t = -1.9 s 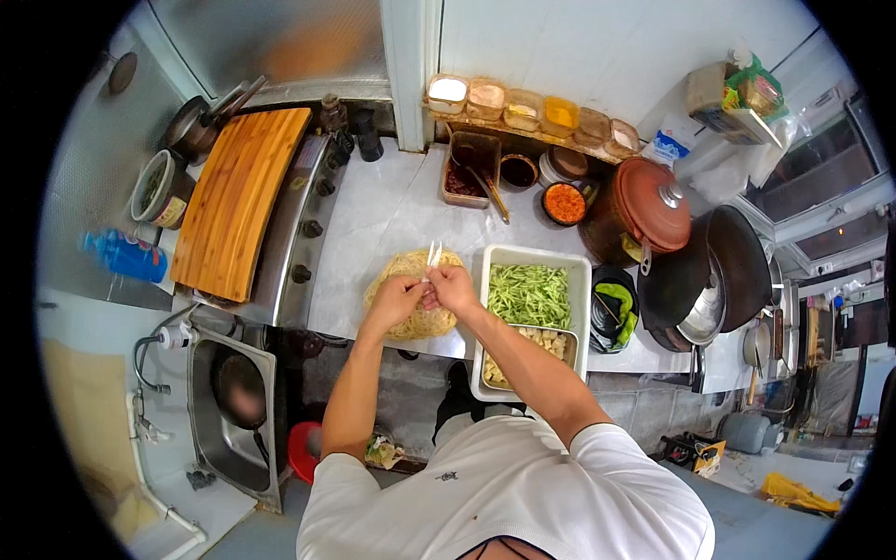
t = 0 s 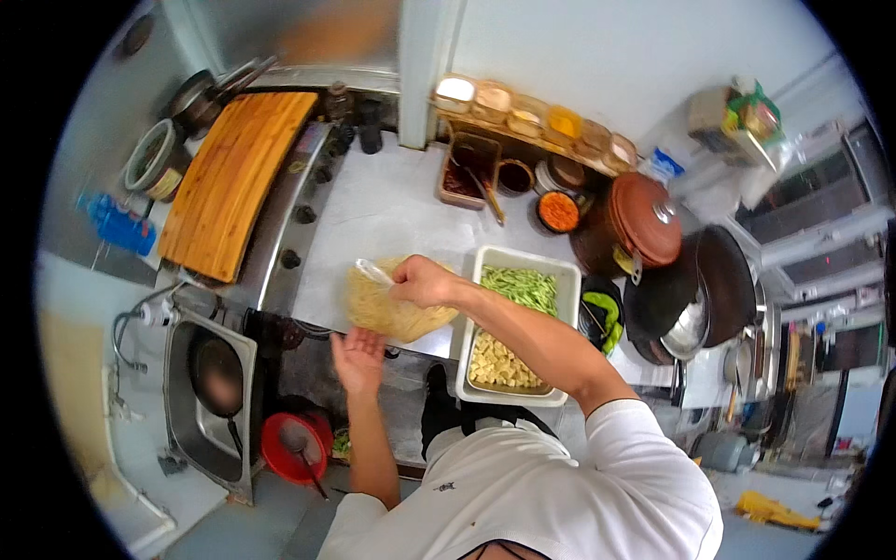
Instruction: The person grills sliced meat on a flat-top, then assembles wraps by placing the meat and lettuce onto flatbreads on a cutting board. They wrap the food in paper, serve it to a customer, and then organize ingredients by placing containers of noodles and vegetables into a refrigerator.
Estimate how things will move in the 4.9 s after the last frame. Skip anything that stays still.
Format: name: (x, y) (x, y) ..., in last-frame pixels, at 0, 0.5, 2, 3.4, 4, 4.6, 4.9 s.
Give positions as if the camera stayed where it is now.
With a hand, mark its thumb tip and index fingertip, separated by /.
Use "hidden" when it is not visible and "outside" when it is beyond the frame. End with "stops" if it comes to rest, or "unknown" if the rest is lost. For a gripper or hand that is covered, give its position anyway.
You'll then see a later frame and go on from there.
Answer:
plastic bag of yellow noodles: (399, 304) (588, 416) (687, 485) (729, 446) stops
white tub with shredded cucumber and tray of cubes: (518, 325) (518, 325) (694, 406) (705, 374) stops
left hand: (337, 330)/(362, 322) (506, 374)/(534, 366) (661, 447)/(656, 434) (675, 419)/(676, 400) (688, 404)/(679, 393) (697, 411)/(684, 400) (681, 439)/(667, 436)
right hand: (397, 296)/(402, 298) (581, 428)/(578, 430) (688, 491)/(686, 495) (726, 451)/(726, 452) (735, 450)/(736, 452) stops

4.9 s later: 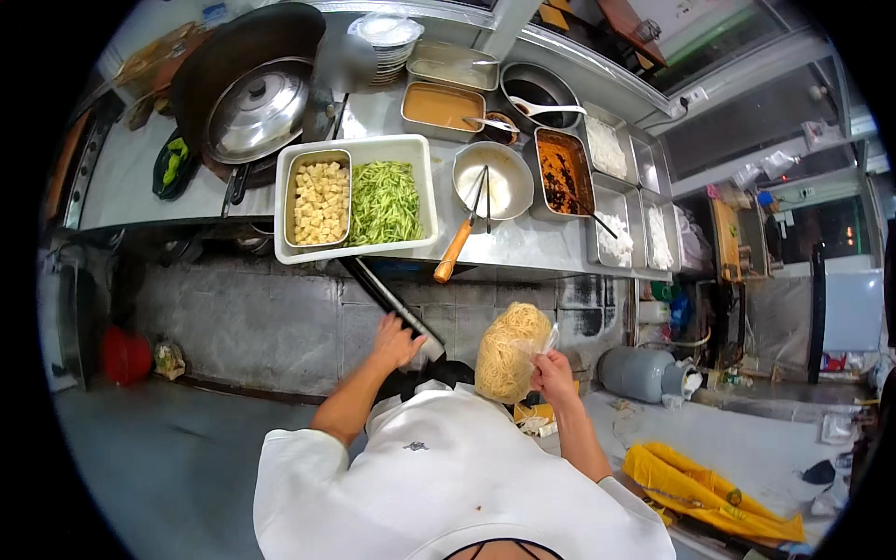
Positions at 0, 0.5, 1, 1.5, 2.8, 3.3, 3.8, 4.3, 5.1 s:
plastic bag of yellow noodles: (512, 351) (441, 324) (409, 297) (412, 300) hidden (445, 256) stops
white tub with shredded cucumber and tray of cubes: (356, 199) (356, 199) (356, 199) (356, 199) (356, 199) (357, 221) (365, 317) (391, 323) (402, 335)
steel refrigerator door: (395, 305) (348, 319) stops
left hand: (424, 337)/(409, 332) (340, 346)/(332, 350) (349, 376)/(338, 368) (394, 304)/(384, 295) (390, 277)/(391, 268) (352, 301)/(354, 280) (335, 321)/(343, 299) (340, 336)/(348, 320) (343, 342)/(352, 328)
right hand: (533, 356)/(535, 361) (456, 325)/(457, 327) (419, 295)/(422, 300) (422, 289)/(424, 291) (403, 306)/(402, 298) (348, 280)/(349, 277) (413, 385)/(414, 380) (439, 386)/(438, 378) (441, 391)/(438, 385)

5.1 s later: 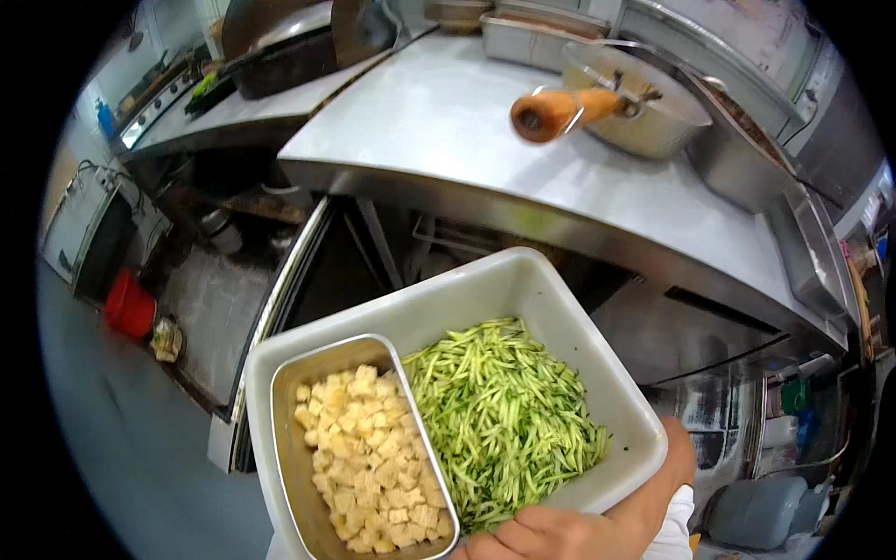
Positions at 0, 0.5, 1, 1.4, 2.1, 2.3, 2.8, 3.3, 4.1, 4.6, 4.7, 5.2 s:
white tub with shredded cucumber and tray of cubes: (448, 420) (444, 373) (453, 355) (445, 347) (450, 325) hidden hidden hidden hidden hidden hidden hidden
steel refrigerator door: (301, 301) (301, 301) (301, 301) (301, 301) (301, 301) (301, 301) (301, 301) (264, 477) hidden hidden hidden hidden
white plastic ladle: hidden hidden hidden hidden hidden hidden hidden (699, 73) (699, 73) (666, 112) (658, 108) (704, 69)
left hand: (341, 403)/(367, 389) (378, 376)/(402, 362) (392, 371)/(417, 357) (400, 422)/(419, 403) (438, 363)/(445, 354) (459, 331)/(464, 323) (460, 407)/(463, 394) (292, 522)/(253, 497) (512, 478)/(483, 425) (337, 550)/(320, 536) outside outside
right hand: outside/(499, 559) (525, 417)/(514, 401) (495, 407)/(502, 372) (487, 392)/(492, 365) (477, 412)/(493, 387) (487, 452)/(495, 438) (493, 450)/(495, 441) (521, 521)/(521, 513) unknown

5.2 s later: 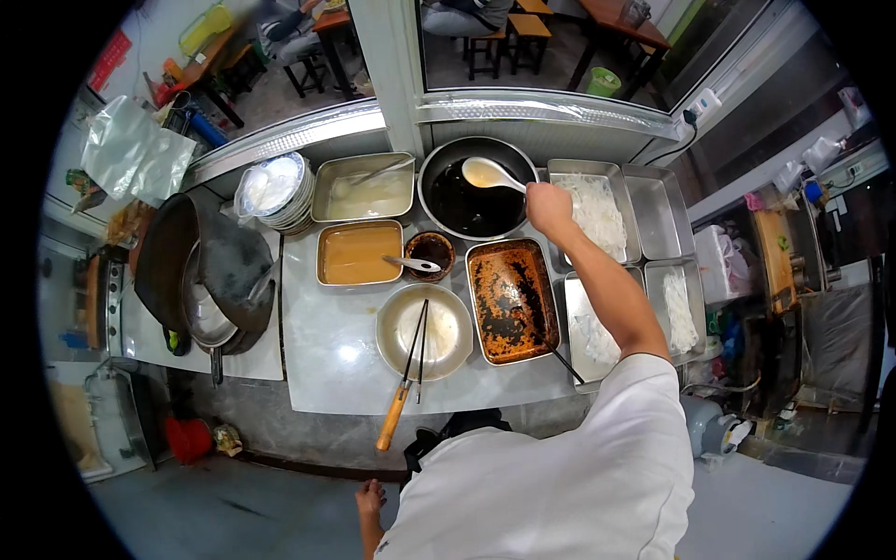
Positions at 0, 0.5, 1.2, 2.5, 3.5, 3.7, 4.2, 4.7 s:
white plastic ladle: (497, 176) (386, 197) (386, 196) (386, 196) (386, 196) (386, 196) hidden hidden
round steel bowl of dark sauce: (477, 189) (477, 189) (477, 187) (483, 429) (466, 455) (493, 465) (483, 460) (494, 376)
left hand: (375, 481)/(377, 483) (374, 484)/(376, 488) (372, 461)/(372, 461) (396, 451)/(408, 445) (397, 500)/(409, 484) (423, 502)/(434, 490) (440, 480)/(447, 468) (462, 399)/(467, 400)
right hand: (530, 197)/(532, 197) (403, 218)/(402, 212) (526, 205)/(525, 209) (565, 463)/(557, 464) (494, 435)/(493, 438) (503, 447)/(501, 451) (579, 450)/(566, 460) (584, 452)/(573, 458)

